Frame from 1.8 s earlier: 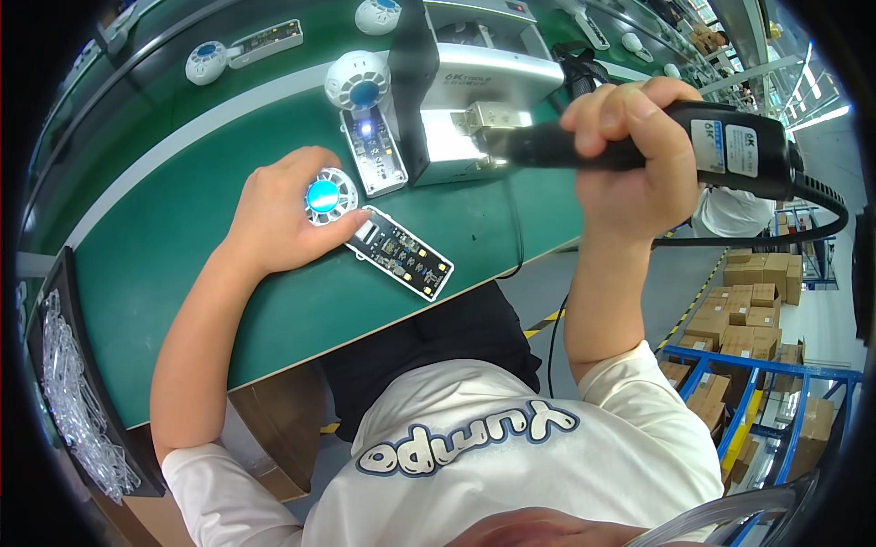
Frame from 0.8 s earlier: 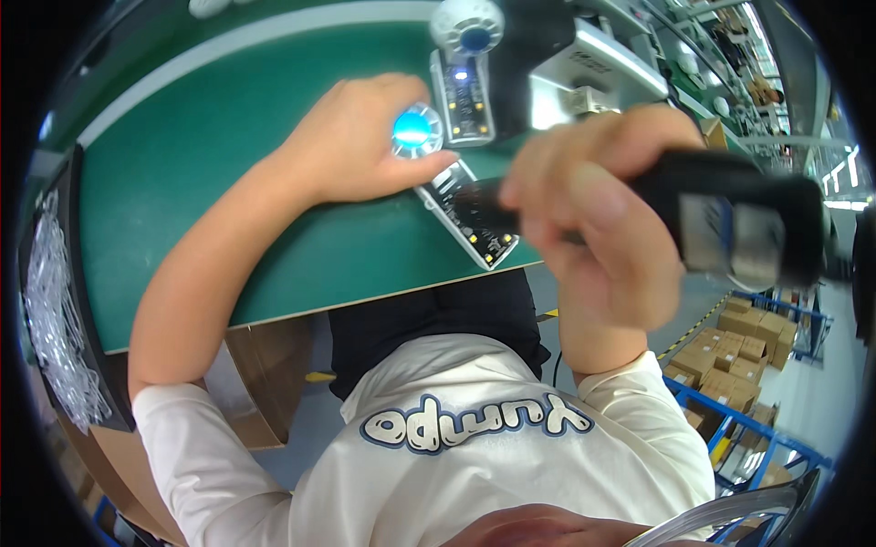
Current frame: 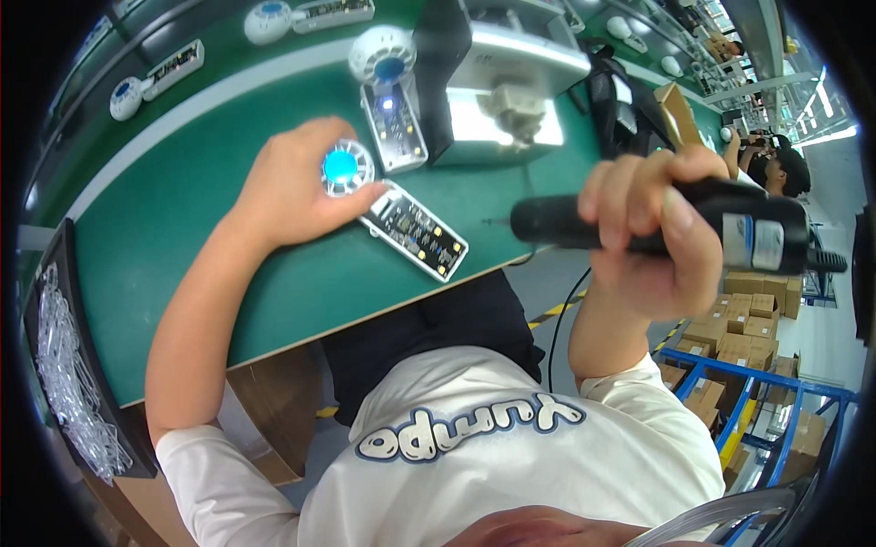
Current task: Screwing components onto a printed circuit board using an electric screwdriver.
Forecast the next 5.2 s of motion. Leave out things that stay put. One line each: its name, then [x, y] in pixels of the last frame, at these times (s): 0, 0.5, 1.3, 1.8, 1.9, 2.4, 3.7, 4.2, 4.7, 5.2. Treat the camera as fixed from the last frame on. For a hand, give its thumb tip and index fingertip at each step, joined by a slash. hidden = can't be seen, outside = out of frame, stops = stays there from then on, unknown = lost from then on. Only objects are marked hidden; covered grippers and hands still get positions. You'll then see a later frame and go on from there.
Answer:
black electric screwdriver: [657, 226] [588, 283] [600, 215] [587, 204] [589, 203] [598, 198] [681, 127] [580, 203] [541, 191] [682, 158]
white handheld fan with exposed circuit board: [387, 208] [382, 208] [195, 68] outside outside stops
white handheld fan with exposed circuit board: outside outside outside outside outside outside [376, 216] [378, 215] [386, 215] [381, 221]
left hand: [369, 188]/[349, 146] [367, 186]/[348, 142] [189, 73]/[177, 78] outside outside outside [356, 212]/[346, 148] [362, 199]/[356, 143] [367, 197]/[361, 140] [365, 205]/[358, 153]
right hand: [676, 208]/[687, 150] [602, 308]/[610, 245] [619, 184]/[607, 171] [605, 182]/[594, 172] [608, 186]/[596, 175] [610, 193]/[592, 180] [666, 89]/[673, 65] [590, 205]/[586, 107] [522, 186]/[508, 96] [696, 139]/[707, 99]

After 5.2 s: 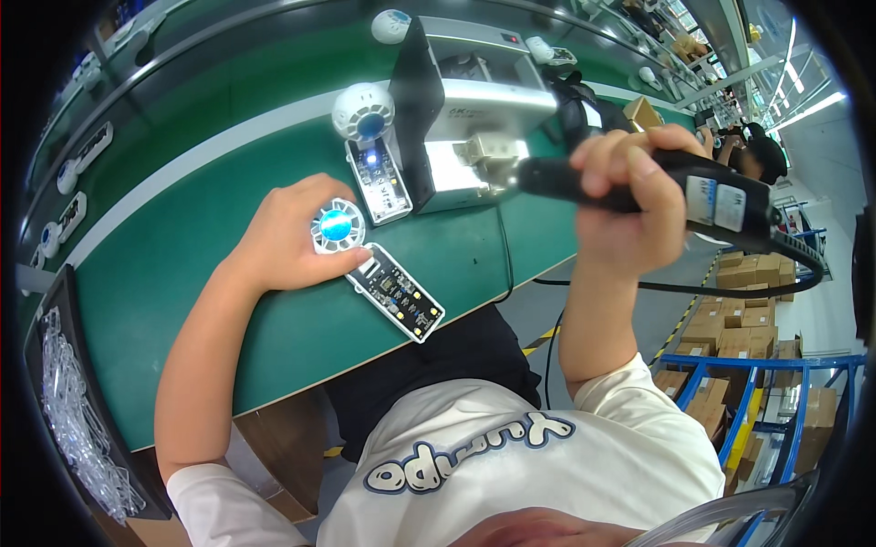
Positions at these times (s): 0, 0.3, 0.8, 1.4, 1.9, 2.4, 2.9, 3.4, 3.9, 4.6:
black electric screwdriver: [643, 189] [624, 192] [496, 274] [641, 185] [613, 235] [504, 279] [481, 278] [645, 203] [587, 273] [558, 293]
white handheld fan with exposed circuit board: [374, 268] [367, 271] [366, 273] [373, 267] [374, 271] [365, 273] [365, 271] [377, 275] [363, 257] [360, 252]
left hand: [358, 255]/[348, 205] [356, 255]/[344, 206] [362, 248]/[352, 196] [359, 251]/[346, 204] [350, 262]/[340, 208] [362, 249]/[351, 194] [365, 248]/[355, 194] [360, 259]/[351, 210] [343, 236]/[333, 187] [337, 235]/[330, 184]
right hand: [654, 169]/[664, 129] [625, 178]/[622, 123] [500, 284]/[469, 197] [652, 155]/[657, 117] [601, 235]/[611, 172] [530, 285]/[506, 198] [482, 279]/[454, 192] [649, 173]/[663, 130] [598, 274]/[591, 206] [530, 302]/[549, 241]

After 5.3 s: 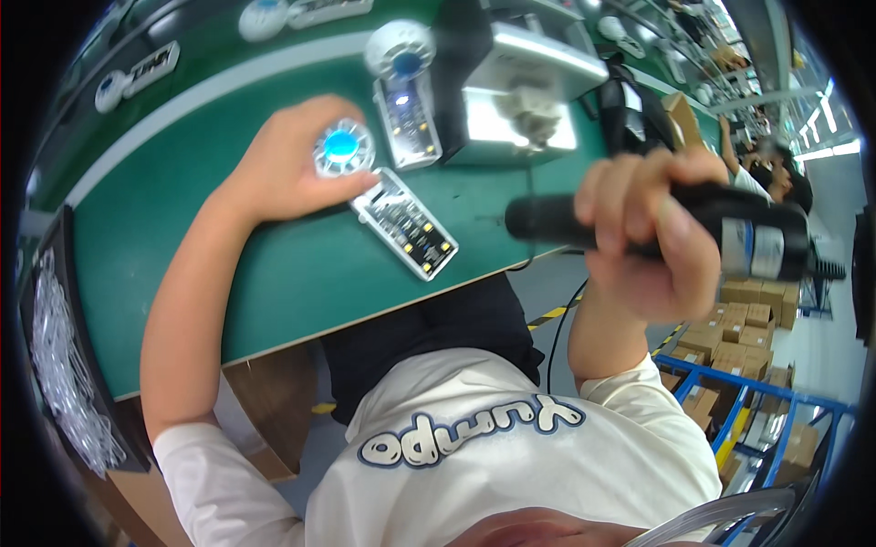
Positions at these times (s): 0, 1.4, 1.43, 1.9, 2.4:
black electric screwdriver: [654, 226] [579, 215] [583, 210] [591, 209] [577, 199]
white handheld fan with exposed circuit board: [381, 198] [235, 51] [242, 31] outside outside
left hand: [359, 178]/[356, 126] [241, 49]/[215, 49] [226, 30]/[196, 41] outside [309, 77]/[284, 91]
right hand: [671, 227]/[687, 160] [612, 193]/[605, 182] [604, 190]/[597, 180] [601, 192]/[595, 182] [590, 170]/[580, 166]

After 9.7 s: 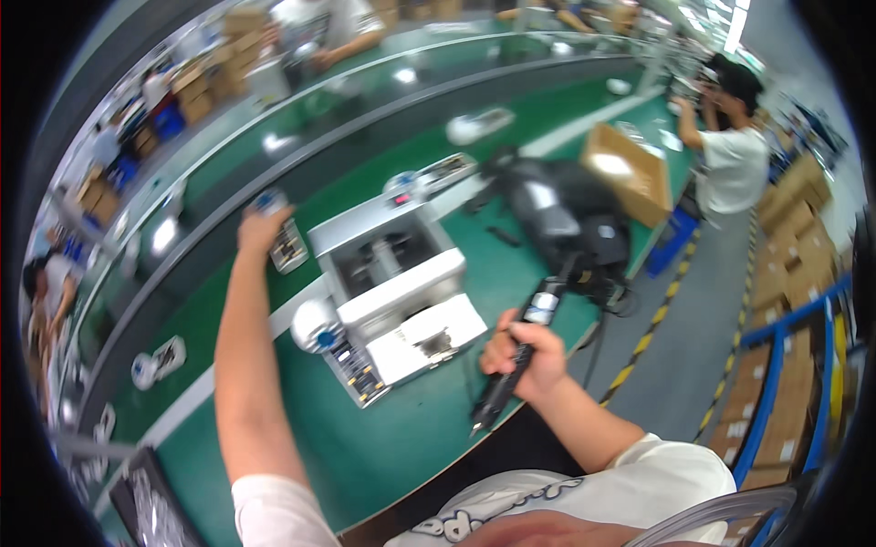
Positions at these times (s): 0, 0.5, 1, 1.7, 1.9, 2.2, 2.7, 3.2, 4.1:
black electric screwdriver: [519, 353] [518, 349] [518, 351] [543, 373] [541, 389] [499, 383] [517, 419] [497, 377] [351, 434]
white handheld fan with exposed circuit board: [279, 230] [263, 388] [261, 474] [273, 491] [293, 492] [298, 492] [304, 458] [316, 457] [339, 432]
left hand: [283, 208]/[253, 207] [229, 332]/[221, 320] [285, 368]/[252, 333] [308, 382]/[272, 344] [326, 390]/[283, 348] [335, 398]/[294, 351] [340, 400]/[303, 360] [345, 408]/[307, 370] [348, 406]/[314, 367]
right hand: [520, 325]/[505, 325] [514, 318]/[503, 319] [522, 312]/[507, 317] [567, 336]/[541, 337] [519, 389]/[505, 364] [450, 407]/[450, 371] [489, 425]/[492, 390] [474, 356]/[467, 317] [330, 425]/[307, 382]

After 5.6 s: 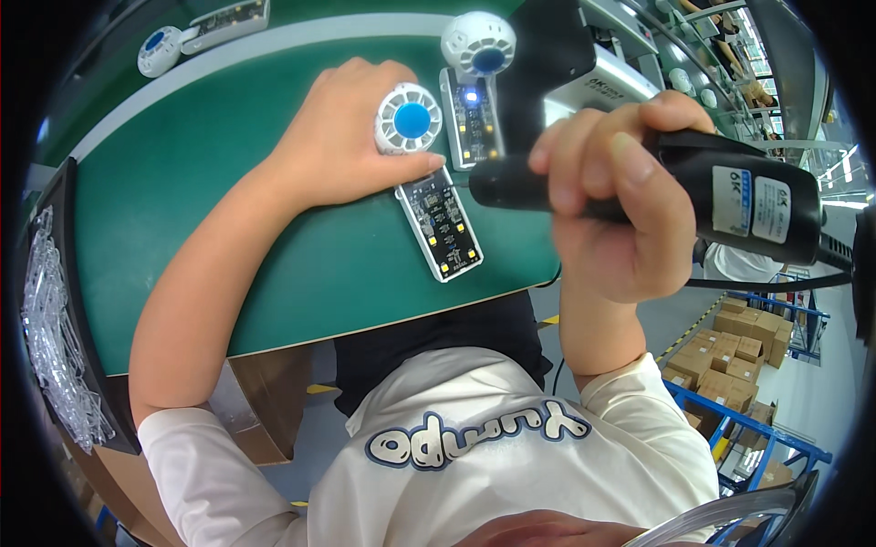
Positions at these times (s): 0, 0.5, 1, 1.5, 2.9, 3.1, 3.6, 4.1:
black electric screwdriver: [650, 191] [584, 165] [590, 141] [747, 239] [689, 221] [763, 252] [704, 272] [673, 266]
left hand: [425, 157]/[411, 95] [429, 155]/[420, 90] [429, 154]/[421, 92] [421, 166]/[410, 100] [420, 170]/[412, 107] [414, 174]/[411, 111] [406, 153]/[402, 90] [417, 147]/[407, 89]
right hand: [655, 173]/[653, 79] [610, 172]/[562, 41] [618, 155]/[588, 37] [770, 219]/[788, 185] [682, 218]/[695, 117] [775, 226]/[800, 190] [711, 260]/[736, 201] [644, 259]/[662, 189]

